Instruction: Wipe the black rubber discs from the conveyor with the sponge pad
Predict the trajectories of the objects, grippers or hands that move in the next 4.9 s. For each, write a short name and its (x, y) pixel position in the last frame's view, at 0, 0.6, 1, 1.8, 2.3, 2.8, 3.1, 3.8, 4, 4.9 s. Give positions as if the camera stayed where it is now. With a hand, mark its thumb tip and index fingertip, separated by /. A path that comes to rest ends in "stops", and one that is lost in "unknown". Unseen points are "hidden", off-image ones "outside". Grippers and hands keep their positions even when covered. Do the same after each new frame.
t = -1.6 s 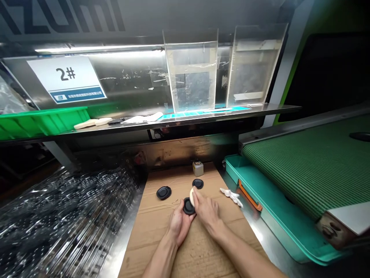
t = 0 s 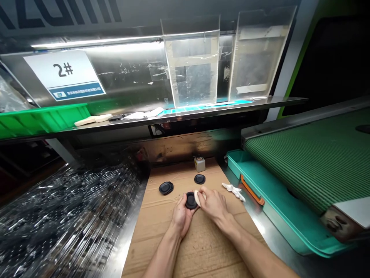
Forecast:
cream sponge pad: (197, 198) (193, 190) (187, 202) (196, 209) (189, 196) (192, 198) (198, 194) (200, 196) (201, 196) (201, 199)
black rubber disc: (191, 201) (191, 201) (189, 198) (191, 199) (189, 205) (187, 200) (188, 202) (186, 200) (187, 201) (178, 206)
left hand: (186, 195)/(191, 192) (188, 195)/(192, 192) (186, 195)/(190, 192) (189, 194)/(194, 193) (188, 194)/(191, 192) (184, 194)/(188, 192) (182, 195)/(188, 193) (194, 203)/(181, 187) (198, 207)/(180, 186) (183, 203)/(178, 202)

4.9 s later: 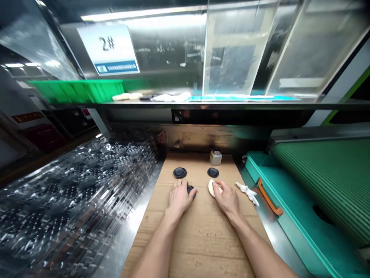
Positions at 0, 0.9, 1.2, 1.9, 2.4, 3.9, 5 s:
black rubber disc: (190, 189) (183, 169) (195, 179) (198, 194) (188, 182) (173, 180) (165, 182)
stack of black rubber discs: (180, 172) (183, 170) (190, 184) (195, 199) (186, 183) (181, 189) (181, 189)
left hand: (195, 188)/(190, 186) (188, 177)/(186, 164) (191, 174)/(197, 172) (190, 186)/(204, 186) (193, 188)/(192, 178) (165, 170)/(178, 170) (159, 171)/(172, 174)

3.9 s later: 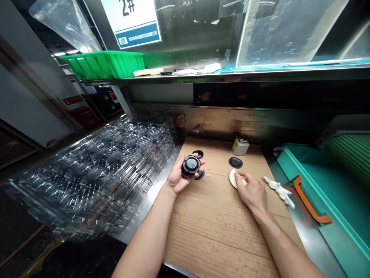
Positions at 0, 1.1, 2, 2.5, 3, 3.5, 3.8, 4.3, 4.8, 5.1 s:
black rubber disc: (191, 164) (184, 165) (199, 171) (199, 167) (198, 163) (198, 163) hidden hidden hidden hidden
stack of black rubber discs: (199, 175) (199, 175) (200, 172) (196, 166) (196, 168) (196, 168) (189, 158) (200, 151) (211, 171) (209, 173)
left hand: (184, 153)/(197, 155) (177, 152)/(191, 158) (207, 177)/(200, 161) (197, 162)/(198, 154) (190, 157)/(200, 153) (192, 157)/(201, 153) (196, 159)/(195, 152) (203, 156)/(203, 148) (214, 184)/(212, 162) (214, 184)/(210, 168)

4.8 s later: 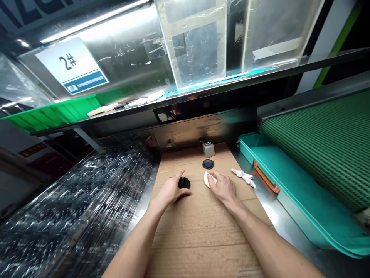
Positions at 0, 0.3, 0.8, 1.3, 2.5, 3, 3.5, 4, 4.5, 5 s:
black rubber disc: hidden hidden (163, 188) (165, 188) (172, 246) stops
stack of black rubber discs: (184, 183) (182, 185) (176, 187) (176, 187) (183, 185) (186, 186) (183, 190) (170, 182) (171, 183) (194, 183)
left hand: (190, 193)/(185, 173) (190, 194)/(184, 180) (152, 177)/(167, 179) (151, 178)/(168, 180) (188, 190)/(182, 175) (194, 195)/(186, 173) (196, 206)/(190, 180) (167, 176)/(178, 171) (167, 176)/(178, 172) (187, 189)/(180, 175)
right hand: (209, 176)/(211, 175) (209, 176)/(210, 175) (208, 178)/(211, 177) (207, 178)/(211, 178) (208, 175)/(210, 176) (199, 182)/(196, 176) (194, 188)/(192, 183) (198, 184)/(197, 182) (197, 185)/(197, 183) (198, 180)/(204, 179)

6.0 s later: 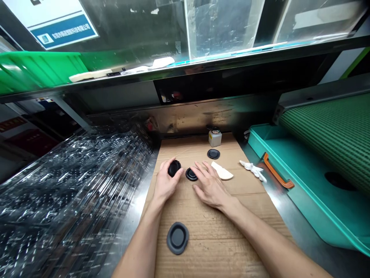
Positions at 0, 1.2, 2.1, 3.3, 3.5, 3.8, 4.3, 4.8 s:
cream sponge pad: (222, 171) (214, 170) (213, 171) (220, 169) stops
stack of black rubber discs: (174, 168) (179, 176) (180, 175) (198, 177) (195, 180) (194, 178) (195, 184) (193, 181)
left hand: (183, 170)/(177, 159) (169, 171)/(183, 162) (170, 169)/(184, 163) (194, 175)/(200, 167) (197, 177)/(201, 167) (195, 175)/(199, 166) (192, 174)/(202, 173) (187, 172)/(197, 165)
right hand: (197, 185)/(192, 169) (214, 173)/(214, 166) (212, 173)/(214, 166) (198, 185)/(204, 166) (208, 168)/(205, 174) (215, 163)/(202, 174) (203, 194)/(195, 171) (198, 193)/(200, 166)

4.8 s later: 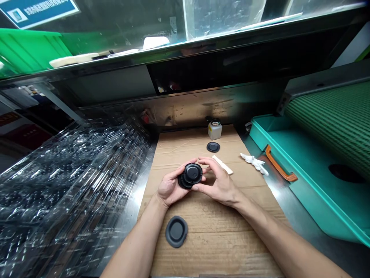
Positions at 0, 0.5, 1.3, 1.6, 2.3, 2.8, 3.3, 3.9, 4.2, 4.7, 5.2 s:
cream sponge pad: (223, 165) (223, 165) (223, 165) (220, 167) (216, 170) (217, 172) (217, 172) (217, 172) (217, 172) (215, 168) (222, 161)
stack of black rubber discs: (191, 175) (193, 175) (193, 175) (191, 175) (182, 170) (177, 171) (181, 176) (182, 178) (168, 167) (176, 172) (177, 167)
black rubber disc: (213, 147) (213, 147) (213, 147) (213, 147) (213, 147) (203, 148) (201, 169) (200, 171) (194, 181) (194, 182) (197, 177)
left hand: (185, 166)/(196, 159) (187, 163)/(197, 157) (187, 164)/(198, 160) (185, 164)/(196, 159) (177, 161)/(188, 156) (173, 160)/(181, 157) (190, 169)/(191, 162) (193, 174)/(191, 162) (180, 165)/(176, 160) (190, 171)/(186, 158) (201, 179)/(195, 172)
right hand: (196, 187)/(198, 160) (199, 185)/(198, 163) (200, 184)/(197, 163) (207, 171)/(207, 156) (216, 164)/(218, 161) (203, 150)/(202, 149) (207, 161)/(198, 166) (207, 163)/(198, 168) (194, 189)/(192, 183) (216, 171)/(220, 165) (216, 166)/(222, 159)

